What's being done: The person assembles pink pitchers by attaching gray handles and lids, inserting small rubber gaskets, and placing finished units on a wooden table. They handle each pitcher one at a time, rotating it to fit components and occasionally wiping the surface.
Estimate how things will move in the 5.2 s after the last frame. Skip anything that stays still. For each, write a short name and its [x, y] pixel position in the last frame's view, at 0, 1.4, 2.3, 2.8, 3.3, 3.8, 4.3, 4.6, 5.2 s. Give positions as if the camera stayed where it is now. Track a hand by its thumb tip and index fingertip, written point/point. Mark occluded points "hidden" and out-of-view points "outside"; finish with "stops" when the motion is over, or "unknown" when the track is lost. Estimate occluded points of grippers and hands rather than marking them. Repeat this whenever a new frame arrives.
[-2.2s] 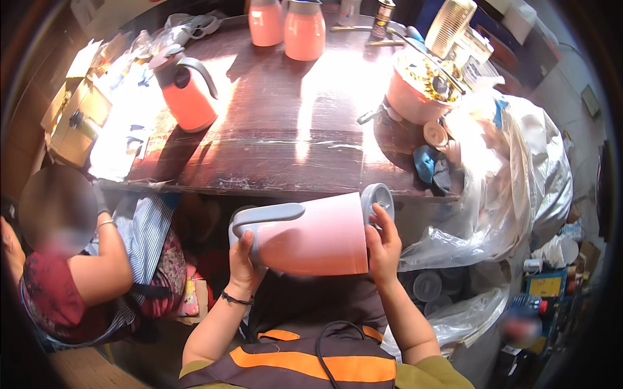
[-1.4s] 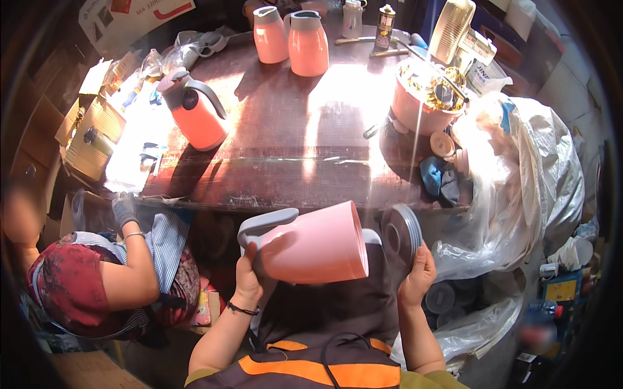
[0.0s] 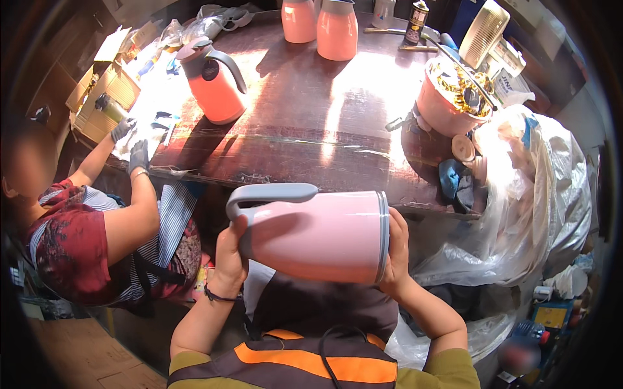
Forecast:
pink pitcher with gray handle: [310, 236] [299, 273] [335, 265] [338, 272] [315, 284] [305, 282] [311, 272] [313, 275] [314, 278]
pink lid with gray lever: hidden hidden hidden [385, 257] [363, 273] [358, 282] [386, 277] [373, 280] [382, 275]
left hand: [238, 217]/[258, 214] [241, 216]/[243, 215] [310, 259]/[322, 244] [342, 278]/[340, 261] [331, 285]/[327, 268] [318, 270]/[326, 253] [347, 296]/[347, 282] [331, 288]/[334, 271] [355, 306]/[356, 291]
right hand: [375, 249]/[386, 212] [367, 254]/[361, 261] [506, 182]/[509, 185] [395, 241]/[389, 229] [347, 289]/[358, 239] [364, 326]/[351, 265] [381, 271]/[392, 277] [377, 290]/[384, 249] [365, 278]/[389, 253]

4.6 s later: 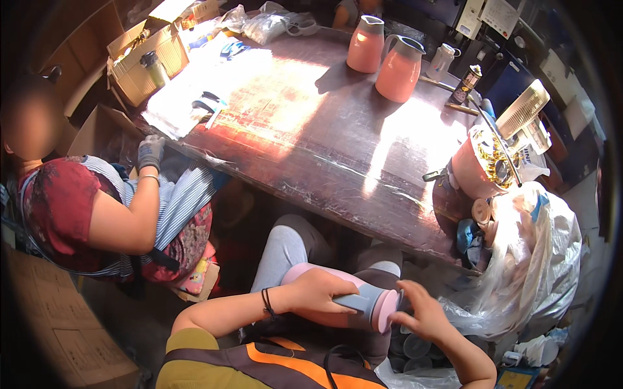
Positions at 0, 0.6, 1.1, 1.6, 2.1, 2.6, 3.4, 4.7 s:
pink pitcher with gray handle: [336, 297] [333, 300] [321, 322] [338, 311] [353, 266] [352, 259] [345, 262] [351, 270]
pink lid with gray lever: [386, 311] [391, 309] [369, 337] [383, 286] [362, 223] [359, 214] [355, 215] [373, 219]
round tag with gold string: hidden hidden hidden hidden hidden [440, 206] [461, 211] [362, 264]
left hand: [351, 312]/[356, 297] [366, 332]/[369, 319] [336, 316]/[342, 303] [346, 301]/[342, 299] [337, 275]/[333, 274] [338, 258]/[336, 257] [330, 256]/[339, 258] [336, 258]/[353, 247]
right hand: [389, 320]/[401, 285] [380, 308]/[399, 290] [355, 373]/[345, 345] [376, 302]/[385, 263] [440, 187]/[452, 179] [448, 210]/[450, 207] [470, 202]/[466, 204] [378, 267]/[368, 258]

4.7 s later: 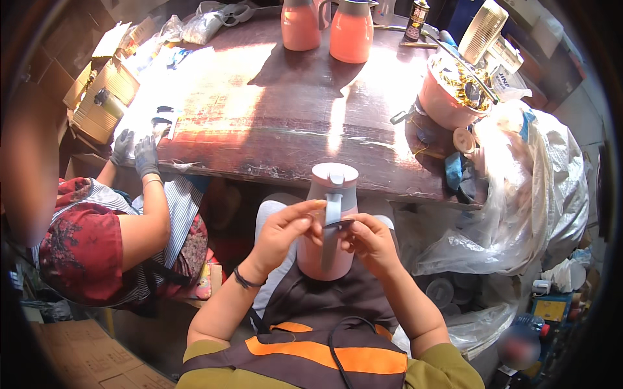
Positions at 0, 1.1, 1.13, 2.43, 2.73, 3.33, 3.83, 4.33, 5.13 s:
pink pitcher with gray handle: [327, 233] [329, 256] [329, 255] [243, 104] [184, 70] stops
pink lid with gray lever: [335, 175] [327, 202] [327, 202] [225, 69] [167, 41] [167, 41] [167, 41] [167, 41] hidden
round tag with gold string: [338, 225] [301, 196] [305, 201] hidden hidden hidden hidden hidden hidden
pink pitcher with gray handle: [351, 31] [351, 31] [351, 31] [351, 31] [351, 31] [347, 33] [340, 220] [341, 273] [336, 279]
left hand: [307, 224]/[322, 209] [306, 193]/[304, 186] [312, 200]/[308, 192] [263, 144]/[258, 138] [266, 145]/[259, 140] [267, 153]/[267, 153] [323, 219]/[328, 160] [357, 279]/[351, 258] [359, 261]/[346, 243]
right hand: [357, 224]/[344, 217] [354, 238]/[358, 225] [353, 237]/[358, 225] [353, 187]/[362, 163] [363, 126]/[365, 108] [353, 24]/[361, 13] [383, 232]/[407, 203] [410, 264]/[408, 260] [409, 280]/[410, 280]

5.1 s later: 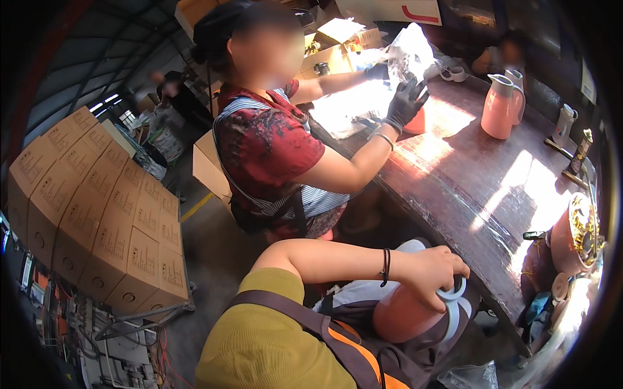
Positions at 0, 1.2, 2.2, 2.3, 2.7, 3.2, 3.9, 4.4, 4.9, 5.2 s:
pink pitcher with gray handle: [414, 306] [445, 253] [456, 251] [459, 253] [440, 262] [460, 245] [456, 239] [428, 264] [439, 241] [444, 249]
round gray base cap: hidden [486, 290] [496, 279] [501, 276] [475, 286] [502, 274] [492, 267] [462, 288] [483, 264] [484, 280]
left hand: [436, 310]/[437, 293] [400, 220]/[407, 215] [404, 233]/[413, 224] [406, 239]/[413, 221] [404, 224]/[417, 243] [397, 220]/[408, 199] [398, 221]/[404, 207] [395, 225]/[406, 238] [385, 203]/[399, 212] [398, 217]/[408, 218]
right hand: [430, 382]/[431, 382] [470, 314]/[475, 299] [497, 293]/[487, 280] [503, 291]/[489, 279] [438, 325]/[454, 302] [501, 293]/[490, 278] [500, 274]/[488, 266] [431, 325]/[451, 310] [462, 300]/[472, 277] [476, 297]/[473, 282]

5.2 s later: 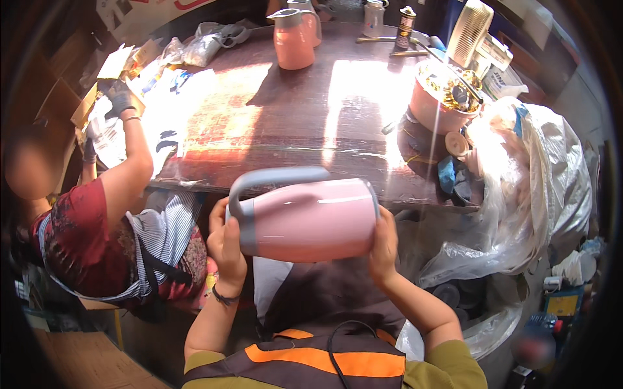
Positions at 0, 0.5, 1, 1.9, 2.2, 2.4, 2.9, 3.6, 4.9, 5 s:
pink pitcher with gray handle: [306, 220] [304, 226] [285, 223] [311, 218] [324, 206] [332, 222] [347, 229] [350, 231] [287, 255] [276, 268]
round gray base cap: [374, 206] [361, 225] [350, 221] [380, 224] [384, 220] hidden hidden hidden hidden hidden
pink lid with gray lever: hidden hidden hidden hidden hidden hidden hidden [506, 186] [351, 246] [336, 264]
left hand: [238, 224]/[252, 213] [235, 211]/[252, 214] [212, 217]/[231, 207] [231, 223]/[249, 210] [244, 218]/[256, 199] [254, 228]/[242, 192] [292, 238]/[286, 234] [313, 249]/[304, 244] [341, 280]/[339, 264] [319, 270]/[323, 257]
right hand: [380, 226]/[365, 214] [361, 261]/[367, 229] [418, 183]/[391, 164] [363, 217]/[355, 210] [380, 217]/[377, 199] [373, 230]/[360, 227] [489, 177]/[488, 175] [506, 195]/[521, 183] [361, 257]/[368, 217] [363, 292]/[357, 244]

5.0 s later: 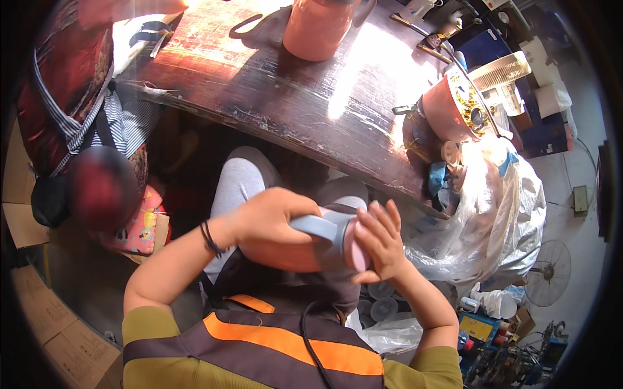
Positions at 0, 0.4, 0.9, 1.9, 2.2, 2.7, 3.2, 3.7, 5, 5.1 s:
pink pitcher with gray handle: [297, 243] [301, 225] [327, 281] [388, 174] [374, 187] [355, 204] stops
pink lid with gray lever: [357, 245] [364, 220] [362, 287] [345, 137] [339, 139] stops
round tag with gold string: hidden hidden hidden hidden [429, 138] [330, 204] [322, 208] [295, 201] [334, 190] [332, 187]
left hand: [310, 241]/[315, 225] [333, 262]/[335, 236] [299, 269]/[293, 251] [296, 207]/[304, 208] [299, 200]/[309, 189] [303, 195]/[313, 190] [313, 230]/[328, 200] [288, 201]/[300, 182] [322, 206]/[326, 176] [326, 200]/[326, 173]
right hand: [351, 274]/[357, 221] [349, 224]/[374, 193] [329, 323]/[318, 286] [430, 133]/[437, 133] [426, 141]/[422, 133] [326, 210]/[323, 201] [326, 218]/[312, 227] [331, 216]/[325, 205] [341, 195]/[340, 185] [339, 192]/[332, 185]

